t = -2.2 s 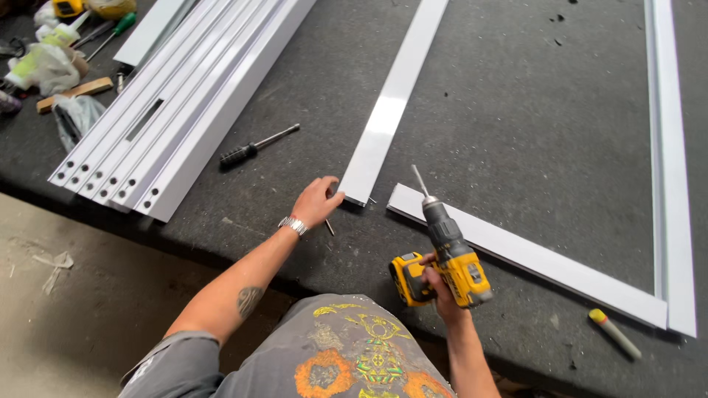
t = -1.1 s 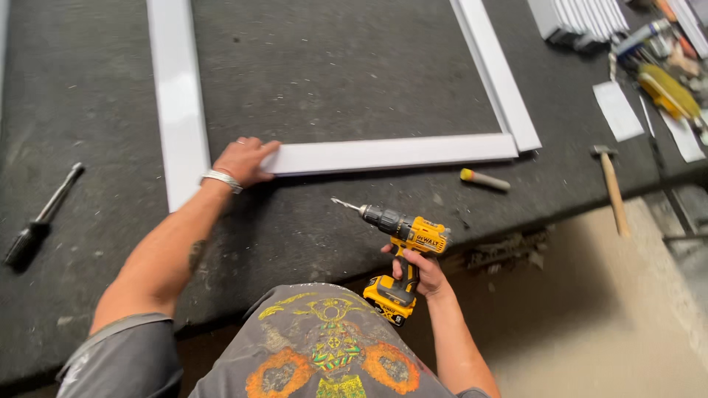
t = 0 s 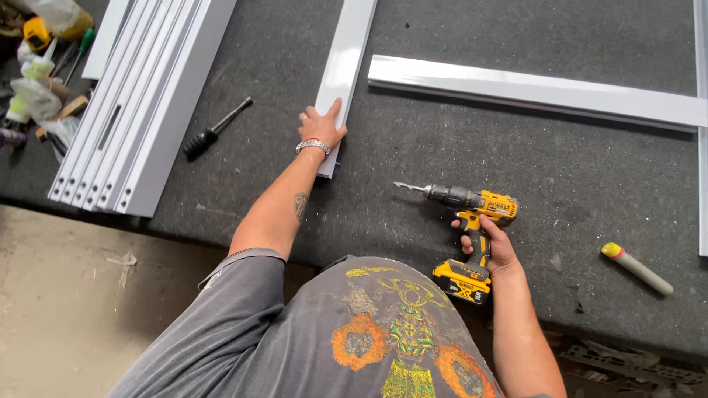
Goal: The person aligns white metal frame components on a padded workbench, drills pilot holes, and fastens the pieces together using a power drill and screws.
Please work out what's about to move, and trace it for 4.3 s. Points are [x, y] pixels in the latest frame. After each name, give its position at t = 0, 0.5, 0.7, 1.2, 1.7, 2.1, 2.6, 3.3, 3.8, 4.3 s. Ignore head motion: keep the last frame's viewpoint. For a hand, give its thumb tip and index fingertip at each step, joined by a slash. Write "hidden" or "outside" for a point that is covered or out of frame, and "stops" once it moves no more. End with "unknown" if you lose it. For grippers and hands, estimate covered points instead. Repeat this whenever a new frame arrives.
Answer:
yellow and black cordless drill: [476, 221] [432, 245] [413, 263] [397, 297] [396, 289] [393, 294] [391, 299] [390, 296] [384, 287] [360, 287]
long white metal profile: [345, 66] [353, 143] [351, 176] [343, 222] [385, 152] [376, 156] [368, 168] [370, 162] [365, 163] [338, 158]
steel drill bit: [408, 186] [369, 213] [352, 236] [344, 259] [352, 258] [352, 258] [359, 261] [347, 261] [339, 260] [308, 253]
left hand: [344, 127]/[339, 100] [352, 176]/[341, 150] [346, 192]/[337, 164] [342, 212]/[329, 184] [332, 206]/[314, 178] [328, 208]/[309, 179] [328, 209]/[309, 180] [328, 206]/[310, 176] [322, 213]/[303, 183] [311, 211]/[290, 181]
right hand: [481, 215]/[460, 214] [434, 234]/[415, 240] [413, 254]/[399, 259] [399, 290]/[386, 287] [395, 284]/[378, 288] [387, 288]/[373, 291] [387, 303]/[374, 302] [387, 296]/[372, 294] [382, 279]/[362, 285] [355, 283]/[341, 289]

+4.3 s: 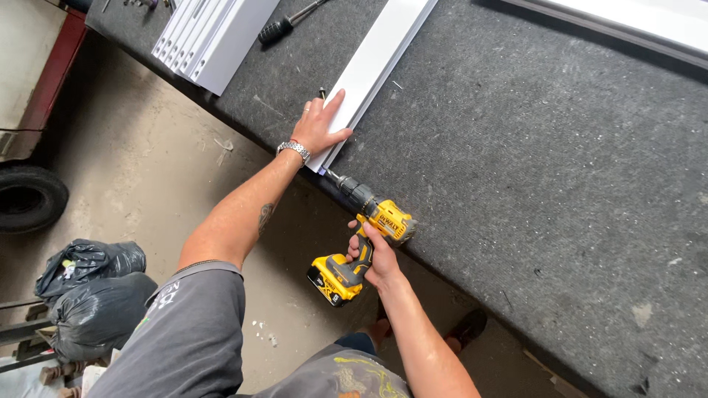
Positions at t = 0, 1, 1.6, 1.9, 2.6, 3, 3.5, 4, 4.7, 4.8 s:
yellow and black cordless drill: [371, 230] [369, 227] [371, 233] [370, 231] [372, 230] [384, 237] [425, 293] outside [411, 397] [415, 393]
long white metal profile: [379, 61] [366, 78] [358, 90] [352, 92] [348, 93] [346, 100] [191, 107] stops
steel drill bit: [330, 174] [329, 173] [328, 175] [330, 174] [331, 174] [338, 175] [367, 188] [370, 235] [388, 232] [400, 237]
left hand: [352, 133]/[342, 92] [346, 128]/[340, 90] [349, 132]/[342, 91] [348, 130]/[342, 89] [349, 129]/[342, 89] [352, 129]/[343, 89] [336, 223]/[366, 217] [273, 358]/outside outside outside
right hand: [366, 223]/[351, 224] [360, 223]/[352, 227] [364, 230]/[352, 223] [361, 229]/[361, 228] [364, 225]/[358, 227] [374, 232]/[366, 230] [392, 293]/[410, 276] [399, 296]/[427, 273] [442, 306]/[461, 295] [453, 299]/[465, 292]

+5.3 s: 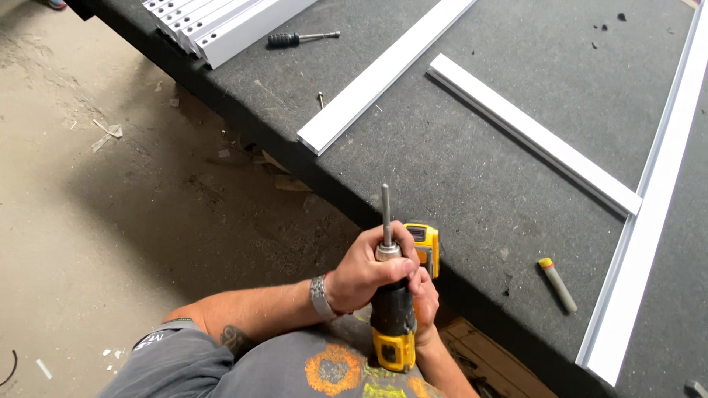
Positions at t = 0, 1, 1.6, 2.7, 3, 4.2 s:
yellow and black cordless drill: [395, 310] [438, 300] [439, 239] [417, 229] [375, 212] [351, 202]
long white metal profile: [398, 57] [398, 57] [398, 57] [398, 57] [411, 82] [386, 97]
steel drill bit: [386, 212] [347, 231] [393, 121] [378, 176] [346, 161] [334, 151]
left hand: [418, 264]/[414, 256] [424, 320]/[437, 296] [439, 191]/[453, 186] [359, 193]/[360, 196] [313, 130]/[313, 139] [333, 135]/[321, 101]
right hand: [379, 283]/[385, 275] [400, 242]/[388, 224] [434, 250]/[406, 220] [408, 232]/[395, 226] [373, 211]/[363, 206] [347, 197]/[338, 194]

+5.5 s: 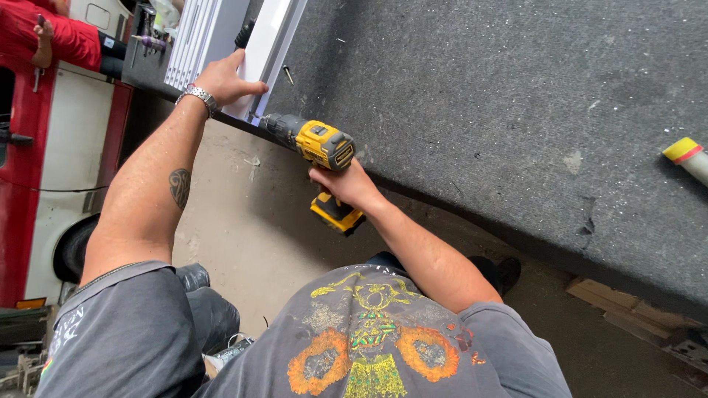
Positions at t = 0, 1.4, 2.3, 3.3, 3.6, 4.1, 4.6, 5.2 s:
yellow and black cordless drill: [321, 155] [320, 160] [355, 175] [440, 214] [545, 154] [551, 92] [553, 84] [583, 63]
long white metal profile: [271, 44] [271, 47] [325, 27] [323, 53] [307, 23] [305, 10] outside outside
steel drill bit: [254, 117] [260, 115] [307, 132] [360, 143] outside outside outside outside
left hand: [268, 88]/[248, 65] [270, 88]/[251, 66] [317, 82]/[304, 66] [303, 75]/[298, 55] [274, 134]/[288, 139] [311, 142]/[311, 151] [284, 144]/[289, 148] [282, 93]/[286, 85]
right hand: [311, 172]/[314, 169] [311, 176]/[315, 168] [347, 179]/[344, 178] [422, 224]/[416, 206] [509, 157]/[512, 153] [519, 93]/[533, 75] [515, 135]/[551, 134] [524, 77]/[561, 88]

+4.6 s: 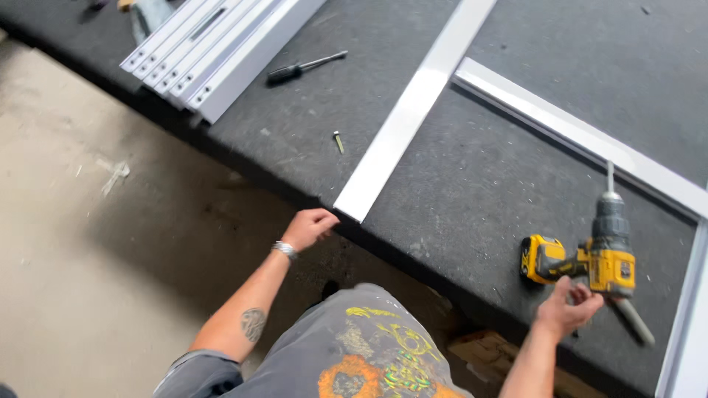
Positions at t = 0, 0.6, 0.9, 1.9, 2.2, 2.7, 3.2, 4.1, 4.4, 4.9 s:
yellow and black cordless drill: [597, 256] [590, 240] [435, 135] outside outside outside [323, 43] [307, 78] [304, 77] [324, 97]
long white metal profile: [424, 94] [440, 76] [423, 33] stops
steel drill bit: [611, 177] [604, 157] [453, 10] hidden hidden outside outside outside outside [176, 6]
left hand: [336, 216]/[337, 221] [362, 172]/[364, 165] [423, 179]/[411, 99] outside outside outside outside outside/[300, 1] outside/[307, 0] outside
right hand: [568, 278]/[588, 284] [556, 235]/[565, 244] [430, 145]/[419, 135] [364, 180]/[377, 173] [370, 187]/[381, 181] [327, 81]/[358, 59] [307, 57]/[317, 50] [318, 97]/[322, 99] [321, 100]/[324, 100] [322, 112]/[325, 107]

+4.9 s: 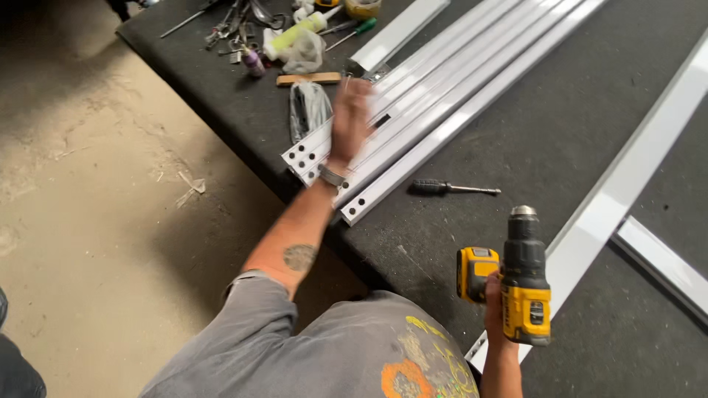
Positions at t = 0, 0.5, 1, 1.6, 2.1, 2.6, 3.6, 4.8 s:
yellow and black cordless drill: [514, 282] [568, 198] [549, 209] [532, 207] stops
short white metal profile: [675, 276] [675, 276] [675, 276] [675, 276] outside outside outside outside
steel drill bit: [366, 137] [281, 119] [293, 125] hidden hidden hidden hidden hidden
long metal screw: [476, 281] [476, 281] [476, 281] [477, 281] [431, 332] [380, 303] [440, 281] [430, 279]
left hand: [359, 94]/[372, 94] [278, 129]/[270, 125] [416, 277]/[425, 272] [471, 275]/[475, 274] [423, 332]/[423, 329] [375, 306]/[374, 300] [432, 279]/[435, 278] [421, 279]/[423, 277]
right hand: [494, 281]/[497, 275] [539, 202]/[549, 203] [517, 213]/[540, 213] outside [688, 302]/outside [695, 333]/outside outside outside

